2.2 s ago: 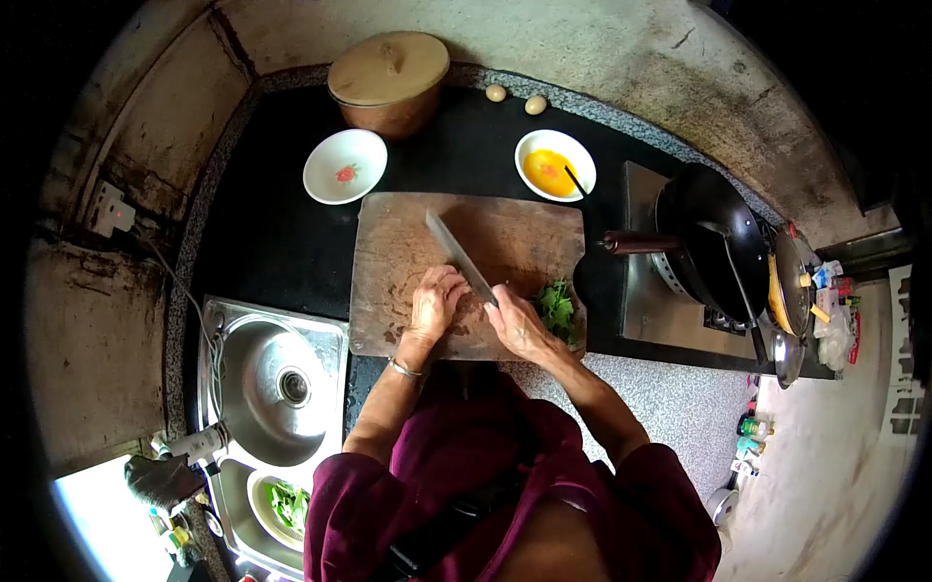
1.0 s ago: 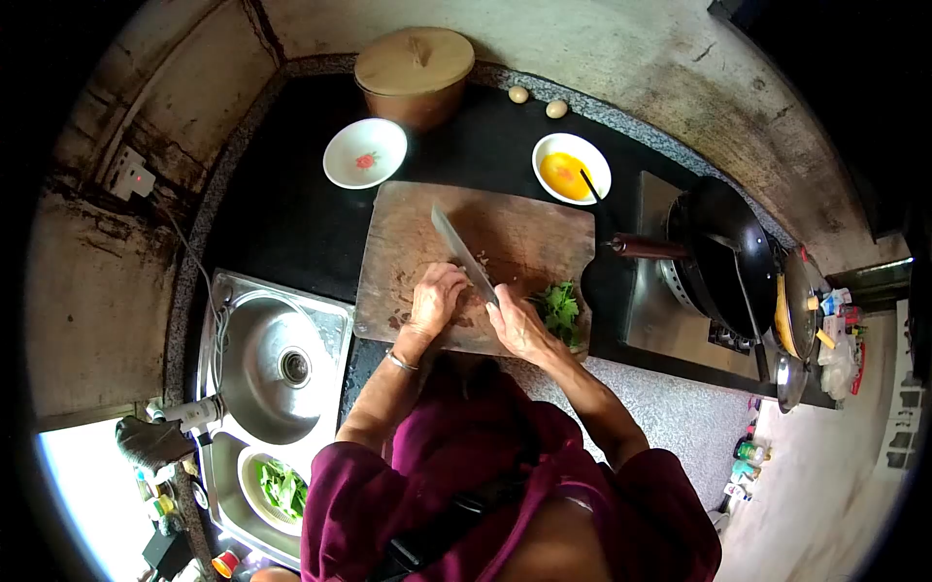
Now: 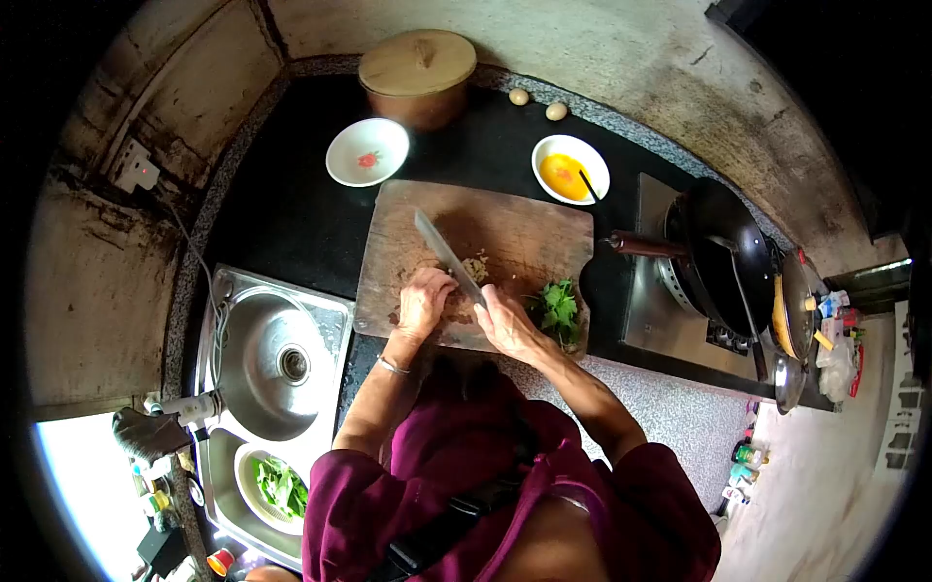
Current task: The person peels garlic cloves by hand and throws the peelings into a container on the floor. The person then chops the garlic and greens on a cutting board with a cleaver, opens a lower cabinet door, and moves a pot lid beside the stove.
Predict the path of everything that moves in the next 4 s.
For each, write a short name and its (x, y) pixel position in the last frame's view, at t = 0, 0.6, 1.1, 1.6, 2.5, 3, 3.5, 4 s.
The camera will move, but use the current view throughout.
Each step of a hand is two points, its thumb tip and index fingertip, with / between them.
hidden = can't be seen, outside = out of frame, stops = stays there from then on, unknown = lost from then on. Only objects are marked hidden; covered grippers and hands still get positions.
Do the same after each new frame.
steel cleaver with black handle: (453, 262) (448, 270) (456, 265) (457, 257) (465, 260) (469, 255) (466, 261) (473, 255)

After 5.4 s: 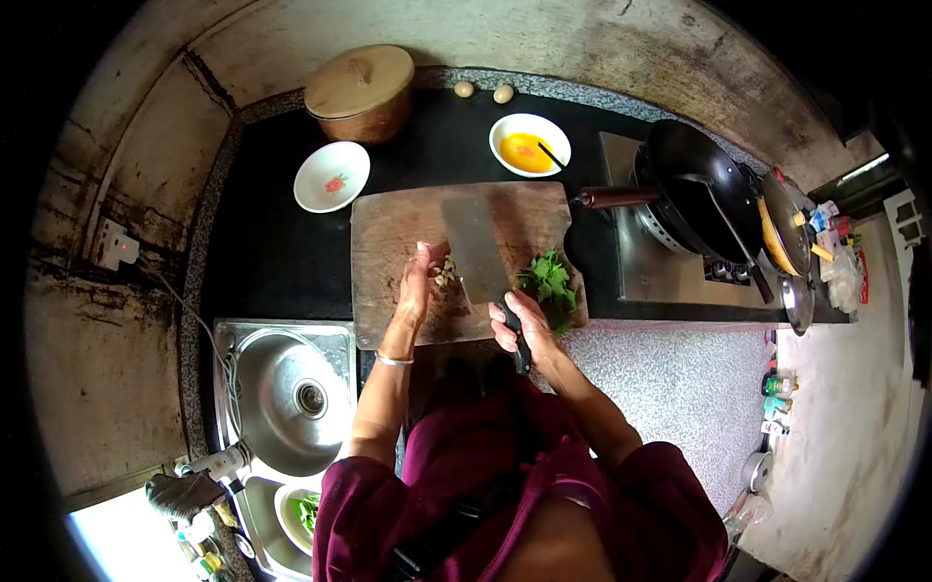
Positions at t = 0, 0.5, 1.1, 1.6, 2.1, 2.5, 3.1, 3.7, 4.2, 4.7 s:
steel cleaver with black handle: (481, 258) (484, 227) (520, 249) (562, 258) (612, 264) (608, 286) (607, 302) (605, 316) (589, 303) (567, 308)
chopped garlic pieces: (446, 272) (447, 275) (489, 269) stops
bunch of leafy greens: (548, 284) (548, 284) (548, 284) (548, 284) (548, 284) (555, 278) (566, 279) (557, 286) (416, 286) (379, 294)
left hand: (418, 245)/(445, 251) (436, 255)/(453, 259) (449, 268)/(451, 256) (442, 266)/(449, 255) (461, 264)/(458, 254) (574, 286)/(540, 263) (590, 295)/(568, 271) (553, 304)/(568, 279) (426, 294)/(415, 279) (374, 304)/(372, 284)
right hand: (511, 295)/(507, 308) (506, 263)/(503, 273) (539, 299)/(538, 306) (582, 308)/(583, 315) (634, 308)/(636, 312) (631, 325)/(634, 318) (627, 339)/(626, 334) (632, 348)/(627, 351) (621, 341)/(622, 341) (611, 335)/(612, 325)

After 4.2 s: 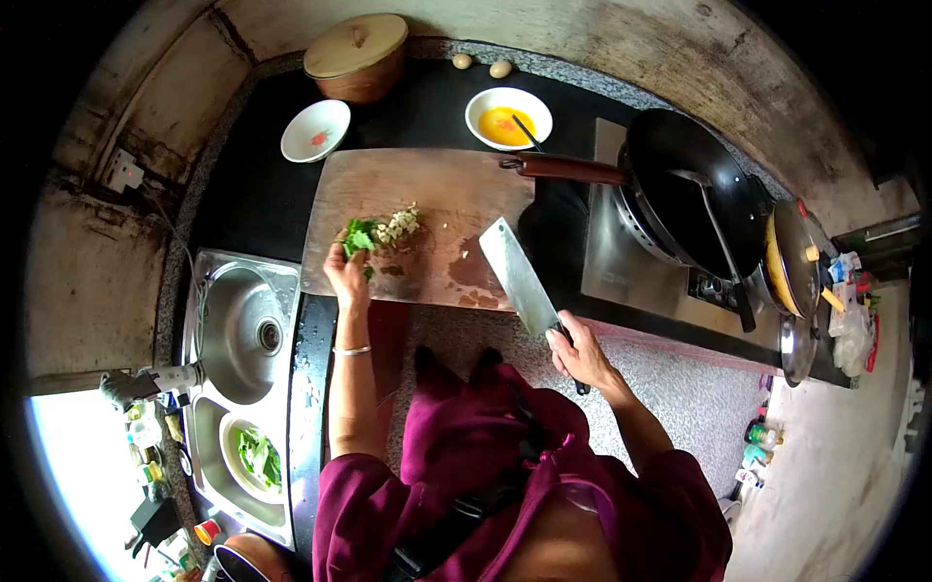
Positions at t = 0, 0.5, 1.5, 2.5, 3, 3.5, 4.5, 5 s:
steel cleaver with black handle: (520, 282) (492, 283) (441, 244) (415, 243) (412, 240) (422, 235) (369, 207) (372, 205)
bunch of leafy greens: (358, 239) (324, 241) (334, 231) (363, 228) (373, 238) (381, 235) (382, 245) (381, 248)
left hand: (361, 247)/(354, 230) (316, 249)/(317, 230) (328, 245)/(331, 218) (353, 238)/(361, 212) (379, 258)/(379, 230) (379, 245)/(382, 233) stops
right hand: (548, 332)/(551, 334) (536, 322)/(539, 312) (443, 296)/(453, 293) (418, 298)/(425, 298) (421, 291)/(431, 289) (432, 284)/(441, 278) (398, 247)/(403, 241) (387, 246)/(401, 250)

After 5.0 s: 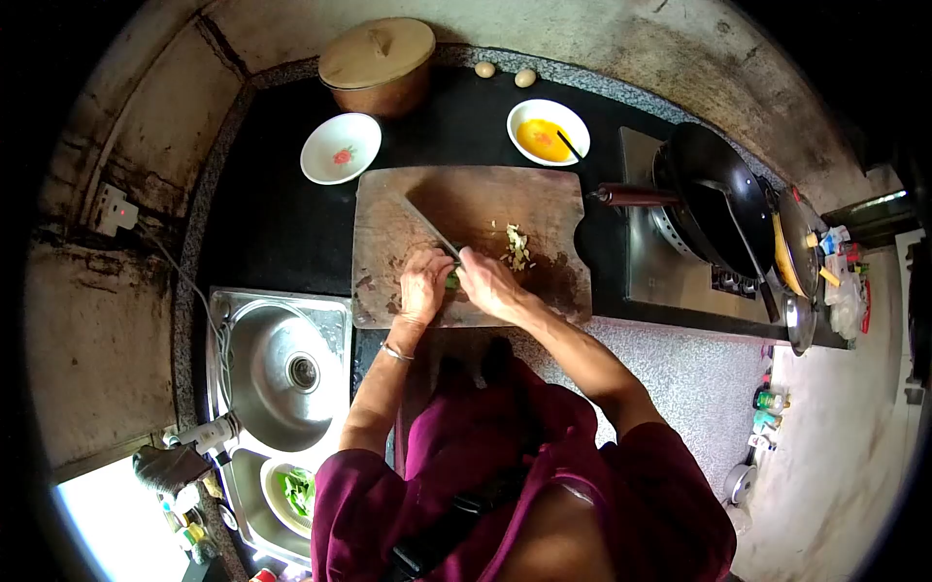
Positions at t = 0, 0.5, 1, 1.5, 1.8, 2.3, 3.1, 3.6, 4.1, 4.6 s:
steel cleaver with black handle: (435, 231) (440, 247) (443, 250) (430, 227) (435, 251) (440, 257) (422, 250) (436, 261) (420, 239) (406, 245)
bunch of leafy greens: (450, 276) (451, 277) (450, 271) (445, 274) (446, 272) (442, 273) (439, 267) (440, 274) (439, 274) (442, 257)
left hand: (449, 267)/(449, 261) (443, 268)/(441, 262) (445, 277)/(442, 265) (440, 273)/(436, 265) (435, 279)/(437, 270) (430, 282)/(432, 270) (431, 280)/(431, 274) stops
right hand: (458, 275)/(471, 277) (468, 289)/(474, 284) (477, 289)/(483, 280) (460, 270)/(468, 261) (470, 295)/(476, 287) (475, 294)/(481, 285) (461, 293)/(467, 286) (473, 298)/(481, 289) (454, 275)/(464, 268) (440, 283)/(448, 276)

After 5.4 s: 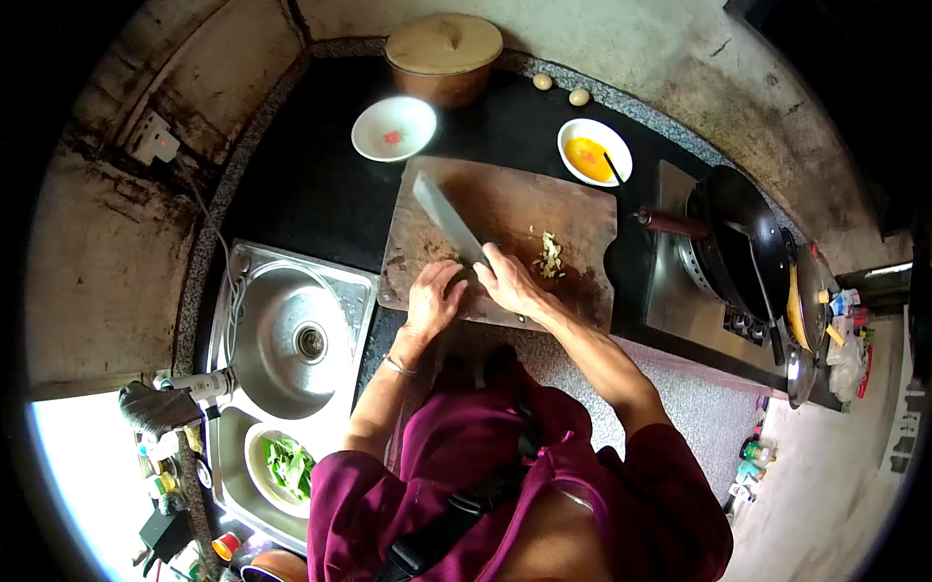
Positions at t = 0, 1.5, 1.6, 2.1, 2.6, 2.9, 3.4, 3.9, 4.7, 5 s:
steel cleaver with black handle: (450, 223) (458, 245) (456, 251) (448, 248) (462, 239) (465, 241) (462, 247) (445, 242) (452, 256) (433, 240)
bunch of leafy greens: (462, 260) (474, 255) (477, 252) (474, 242) (472, 260) (472, 261) (478, 247) stops
right hand: (478, 267)/(488, 262) (492, 286)/(500, 277) (492, 293)/(500, 284) (484, 292)/(490, 285) (496, 281)/(506, 274) (497, 284)/(507, 277) (494, 287)/(503, 280) (477, 281)/(485, 271) (484, 292)/(493, 285) (465, 281)/(473, 274)

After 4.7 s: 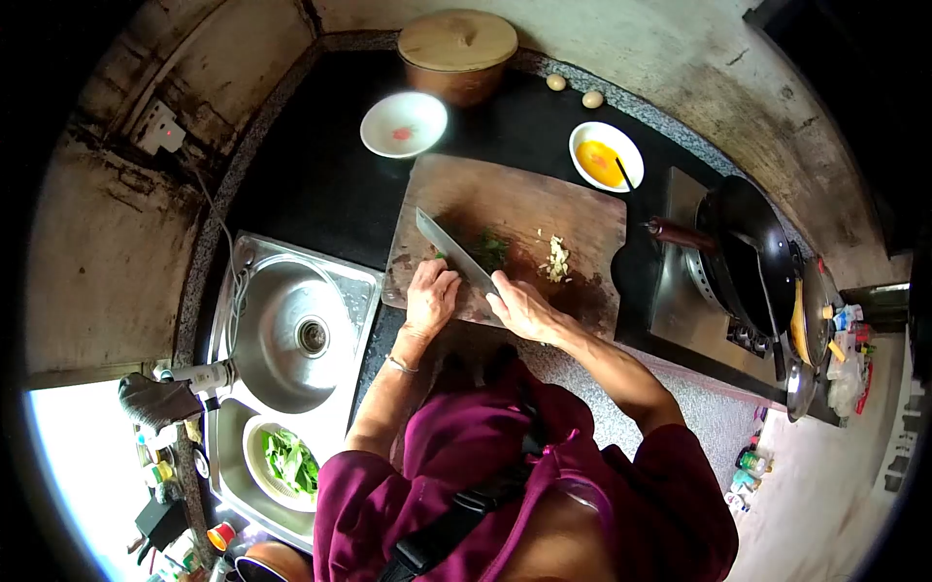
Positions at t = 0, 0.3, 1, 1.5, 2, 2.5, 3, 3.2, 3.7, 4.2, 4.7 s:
steel cleaver with black handle: (459, 258) (440, 240) (454, 231) (453, 233) (453, 248) (445, 244) (447, 253) (448, 256) (525, 233) (501, 231) (527, 239)
bunch of leafy greens: (485, 252) (486, 248) (483, 255) (486, 265) (506, 270) (499, 284) stops
left hand: (456, 281)/(456, 274) (453, 282)/(455, 276) (456, 277)/(458, 273) (454, 277)/(456, 273) (454, 284)/(457, 279) (452, 282)/(453, 280) (443, 286)/(446, 281) (438, 284)/(441, 278) (424, 261)/(427, 246) (437, 238)/(448, 224) (440, 241)/(451, 232)
right hand: (489, 295)/(498, 288) (470, 283)/(480, 277) (481, 278)/(490, 272) (479, 277)/(490, 269) (480, 294)/(491, 288) (471, 291)/(481, 286) (473, 298)/(482, 290) (469, 297)/(490, 312) (538, 274)/(546, 275) (518, 279)/(525, 275) (534, 278)/(536, 286)

